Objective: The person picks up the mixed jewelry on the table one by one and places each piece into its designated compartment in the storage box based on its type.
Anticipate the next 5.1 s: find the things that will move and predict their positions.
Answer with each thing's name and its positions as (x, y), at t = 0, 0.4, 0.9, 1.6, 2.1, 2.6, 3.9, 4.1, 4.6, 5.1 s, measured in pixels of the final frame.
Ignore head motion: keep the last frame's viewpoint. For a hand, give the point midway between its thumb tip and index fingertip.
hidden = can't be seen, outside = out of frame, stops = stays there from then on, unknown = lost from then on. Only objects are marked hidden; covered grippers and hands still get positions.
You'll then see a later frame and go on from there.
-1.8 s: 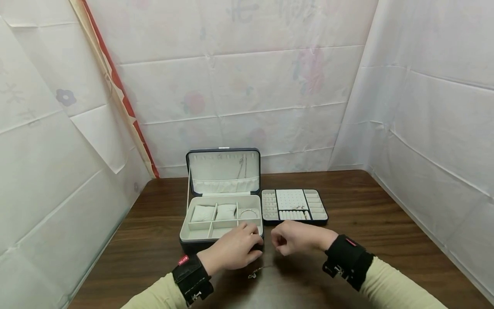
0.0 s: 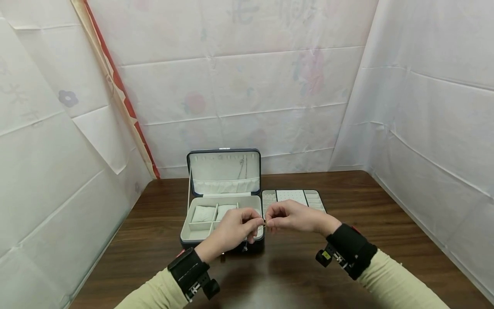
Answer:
left hand: (256, 226) (254, 222) (254, 222) (253, 221) (251, 222) (250, 223) (233, 218) (229, 218) (224, 219) (227, 224)
right hand: (261, 225) (254, 226) (257, 230) (257, 216) (258, 216) (258, 214) (263, 211) (265, 209) (267, 201) (263, 197)

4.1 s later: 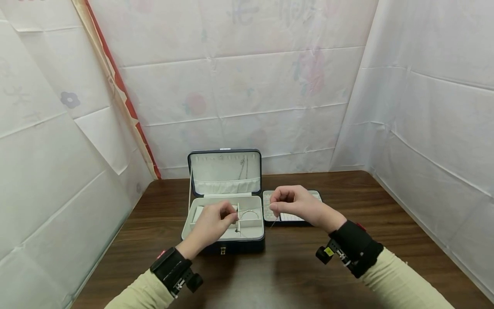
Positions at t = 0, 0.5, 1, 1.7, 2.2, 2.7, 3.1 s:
thin silver pendant necklace: (254, 236) (254, 226) (253, 227) (252, 212) (252, 207) (250, 199) (247, 197)
left hand: (230, 218) (224, 219) (227, 224) (239, 225) (252, 195) (248, 182) (246, 174)
right hand: (266, 209) (268, 201) (264, 197) (252, 191) (247, 187) (249, 178) (249, 176)

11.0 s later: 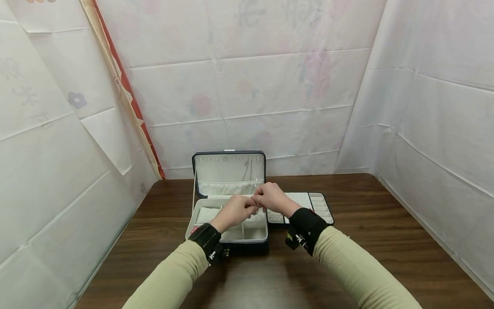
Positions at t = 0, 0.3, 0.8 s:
thin silver pendant necklace: (255, 185) (255, 184) (257, 174)
left hand: (249, 212) (245, 201) (234, 187)
right hand: (247, 202) (249, 200) (254, 189)

